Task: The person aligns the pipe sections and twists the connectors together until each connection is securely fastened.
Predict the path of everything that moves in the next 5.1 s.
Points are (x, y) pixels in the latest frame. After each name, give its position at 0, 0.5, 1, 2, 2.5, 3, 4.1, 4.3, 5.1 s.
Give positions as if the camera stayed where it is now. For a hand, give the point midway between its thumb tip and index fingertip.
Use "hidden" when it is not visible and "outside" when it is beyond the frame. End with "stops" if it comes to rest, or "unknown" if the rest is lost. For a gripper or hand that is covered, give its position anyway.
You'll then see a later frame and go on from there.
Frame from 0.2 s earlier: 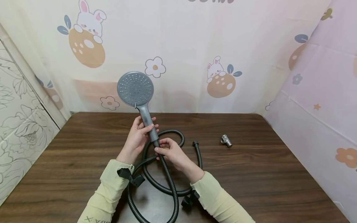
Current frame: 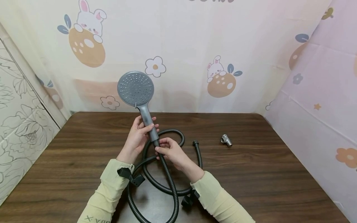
gray handheld shower head: (139, 100) (140, 100) (139, 101) (140, 102) (142, 103) (142, 104) (140, 110) (140, 111) (140, 117)
left hand: (154, 119) (154, 119) (153, 119) (154, 119) (155, 120) (155, 120) (153, 124) (152, 125) (153, 128)

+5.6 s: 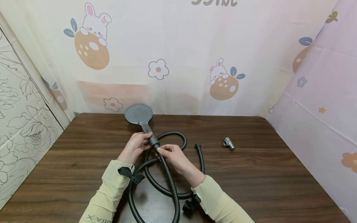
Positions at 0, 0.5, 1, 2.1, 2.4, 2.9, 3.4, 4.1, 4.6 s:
gray handheld shower head: (142, 122) (143, 125) (143, 128) stops
left hand: (156, 133) (156, 135) (156, 138) (156, 139) (157, 140) (155, 142) (153, 142) (150, 141) (147, 136)
right hand: (162, 151) (162, 151) (162, 152) (161, 151) (161, 152) (160, 156) (160, 159) (161, 160) (166, 158)

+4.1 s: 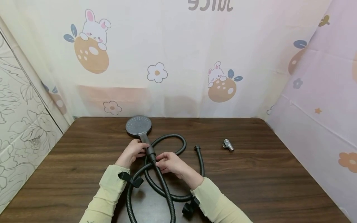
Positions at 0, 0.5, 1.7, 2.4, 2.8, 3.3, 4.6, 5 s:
left hand: (149, 144) (147, 138) (173, 134) (183, 137) (189, 141) (195, 145) (204, 148) (206, 149)
right hand: (160, 162) (166, 160) (191, 147) (206, 142) (211, 141) (218, 138) (234, 137) (234, 141)

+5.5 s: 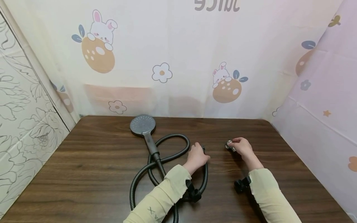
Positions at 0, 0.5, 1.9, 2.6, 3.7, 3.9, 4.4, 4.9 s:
chrome angle valve connector: (230, 146) (229, 147) (223, 143) (217, 137) (213, 134) (212, 134) (208, 135) (208, 136)
right hand: (237, 143) (235, 144) (228, 138) (222, 133) (218, 130) (218, 129) (214, 130) (213, 131)

